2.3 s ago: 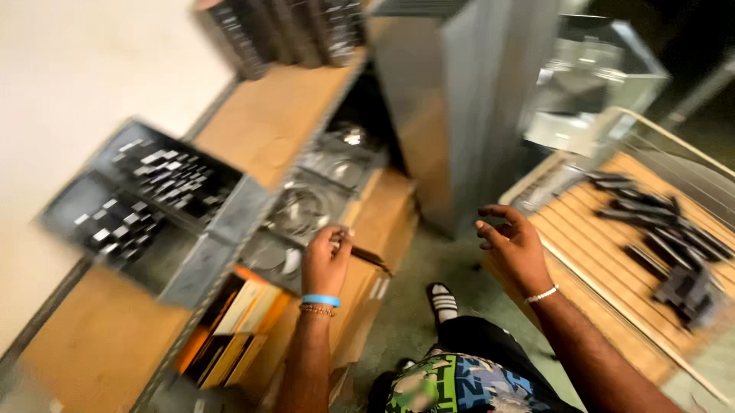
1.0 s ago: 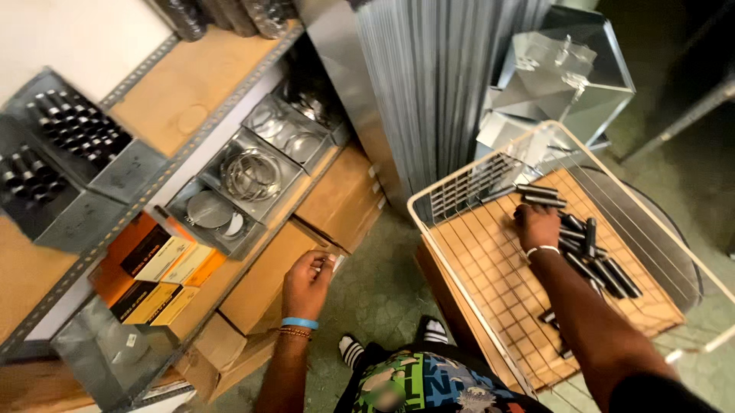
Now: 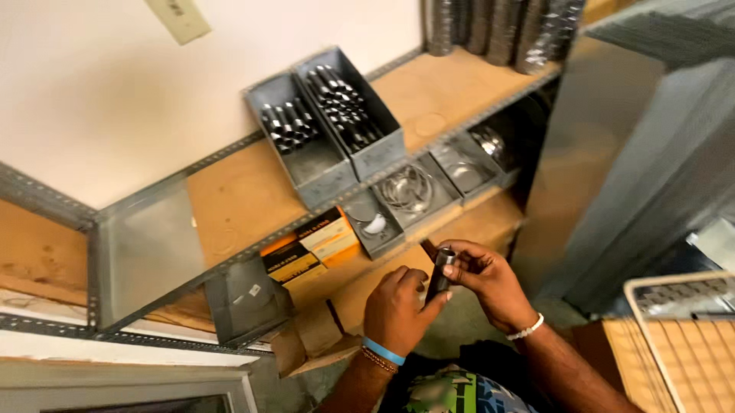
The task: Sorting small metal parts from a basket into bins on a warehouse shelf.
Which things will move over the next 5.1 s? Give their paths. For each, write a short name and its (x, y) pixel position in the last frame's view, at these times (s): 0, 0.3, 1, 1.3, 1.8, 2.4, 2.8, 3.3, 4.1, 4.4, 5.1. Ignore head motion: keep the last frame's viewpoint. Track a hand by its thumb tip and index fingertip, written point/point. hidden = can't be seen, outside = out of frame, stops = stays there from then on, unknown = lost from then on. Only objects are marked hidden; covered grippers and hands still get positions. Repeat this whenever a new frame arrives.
short black threaded pipe: (440, 275) (384, 215) (308, 127) (284, 99) hidden hidden hidden hidden hidden hidden hidden
short black threaded pipe: outside outside outside outside outside outside outside outside (449, 259) (389, 193) hidden
left hand: (447, 295)/(422, 291) (395, 226)/(392, 237) (280, 109)/(276, 118) (286, 98)/(280, 112) (398, 177)/(397, 187) (514, 276)/(502, 279) (589, 313)/(573, 314) (563, 315)/(548, 317) (449, 288)/(434, 287) (405, 222)/(399, 232) (361, 123)/(363, 130)
right hand: (443, 271)/(439, 248) (416, 219)/(413, 184) (424, 121)/(417, 114) (434, 118)/(428, 111) (503, 189)/(505, 182) (696, 358)/(719, 355) outside (729, 412)/outside (447, 276)/(445, 263) (422, 222)/(417, 205) (445, 109)/(441, 104)

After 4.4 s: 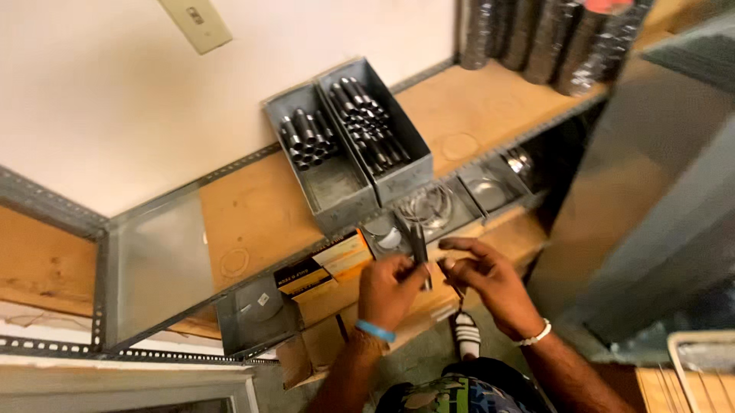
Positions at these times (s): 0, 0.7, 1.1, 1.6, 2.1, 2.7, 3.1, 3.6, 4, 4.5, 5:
short black threaded pipe: outside outside outside outside outside outside outside outside (543, 373) (443, 247) hidden
left hand: (429, 266)/(422, 276) (383, 143)/(385, 151) (400, 128)/(388, 143) (471, 234)/(455, 238) (553, 330)/(531, 329) outside outside outside/(571, 411) (534, 387)/(507, 380) (457, 262)/(440, 284) (397, 130)/(392, 144)
right hand: (448, 266)/(442, 245) (478, 138)/(473, 131) (495, 143)/(491, 139) (574, 246)/(580, 238) outside outside outside outside (536, 340)/(534, 321) (455, 258)/(452, 225) (472, 139)/(467, 129)

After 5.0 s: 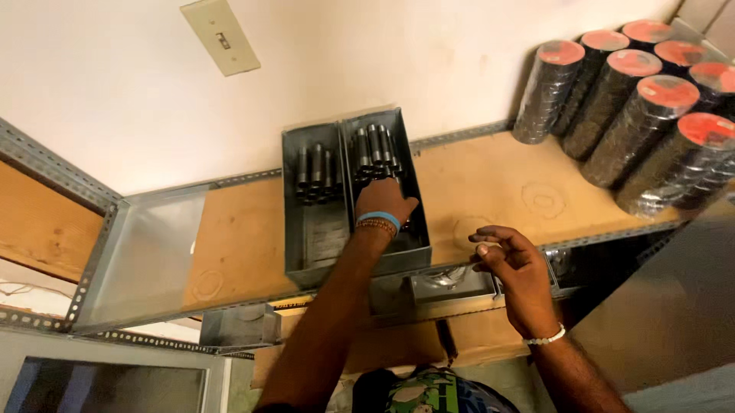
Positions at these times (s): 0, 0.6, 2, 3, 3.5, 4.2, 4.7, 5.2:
short black threaded pipe: hidden hidden hidden outside outside (335, 177) hidden hidden
left hand: (411, 199)/(399, 213) (424, 215)/(408, 228) outside outside outside (345, 193)/(329, 197) (335, 153)/(332, 162) (375, 276)/(376, 278)
right hand: (480, 249)/(481, 231) (517, 259)/(521, 245) outside outside outside (454, 279)/(458, 264) (478, 230)/(480, 222) (509, 293)/(515, 289)

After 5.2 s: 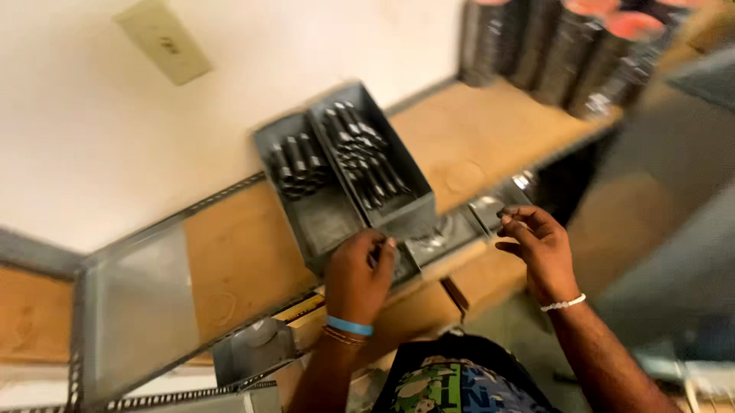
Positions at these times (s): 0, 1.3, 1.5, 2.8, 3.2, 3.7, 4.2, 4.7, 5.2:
short black threaded pipe: hidden hidden outside (503, 383) (378, 279) hidden hidden hidden hidden
left hand: (386, 242)/(386, 244) outside outside (512, 403)/(498, 381) (390, 288)/(374, 277) (295, 159)/(296, 172) (311, 155)/(298, 165) (456, 277)/(444, 264) (612, 405)/(595, 386)
right hand: (504, 221)/(507, 216) outside outside (518, 408)/(560, 303) (463, 259)/(463, 247) (444, 160)/(435, 147) (501, 129)/(464, 128) (616, 285)/(590, 256) outside

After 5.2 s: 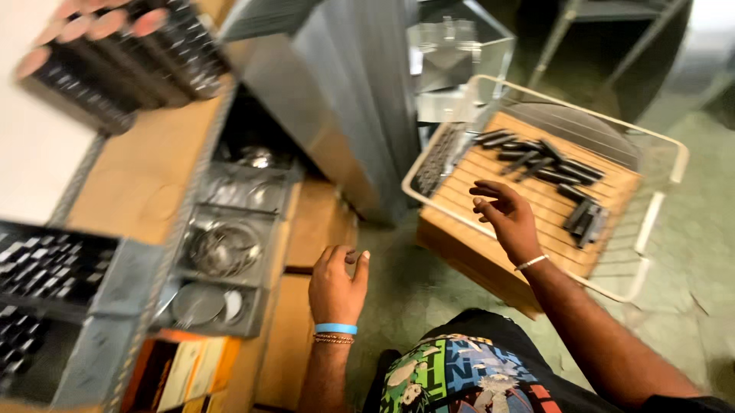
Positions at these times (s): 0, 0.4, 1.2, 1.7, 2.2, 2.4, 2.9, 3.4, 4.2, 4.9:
short black threaded pipe: (575, 215) (549, 208) (512, 199) (334, 278) (189, 342) (95, 336) hidden hidden hidden hidden
left hand: (366, 256)/(354, 256) (438, 244)/(427, 242) (416, 262)/(402, 263) (339, 285)/(328, 283) (220, 311)/(218, 320) (134, 300)/(147, 318) (93, 269)/(98, 276) (67, 263)/(82, 274) (207, 260)/(185, 263) (372, 254)/(352, 254)
right hand: (473, 201)/(478, 181) (552, 220)/(539, 213) (515, 206)/(507, 194) (343, 275)/(335, 264) (233, 323)/(219, 287) (200, 290)/(188, 267) (162, 215)/(154, 206) (162, 175)/(155, 167) (367, 181)/(371, 159) (568, 222)/(557, 216)

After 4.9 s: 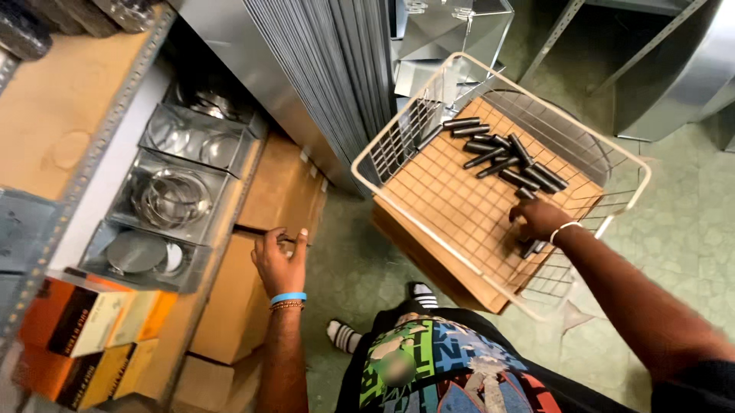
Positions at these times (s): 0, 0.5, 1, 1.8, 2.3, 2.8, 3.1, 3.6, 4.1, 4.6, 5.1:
short black threaded pipe: hidden hidden (510, 212) (138, 255) outside hidden hidden hidden hidden hidden hidden
left hand: (307, 235)/(286, 232) (301, 249)/(282, 250) (253, 271)/(240, 270) (128, 263)/(136, 253) outside outside outside outside (279, 249)/(268, 245) (399, 263)/(388, 257) (353, 290)/(341, 287)
right hand: (520, 228)/(511, 218) (526, 240)/(516, 226) (496, 213)/(520, 216) (151, 262)/(137, 242) outside outside outside (189, 188)/(193, 155) (449, 222)/(450, 196) (517, 233)/(512, 215) (512, 224)/(511, 216)

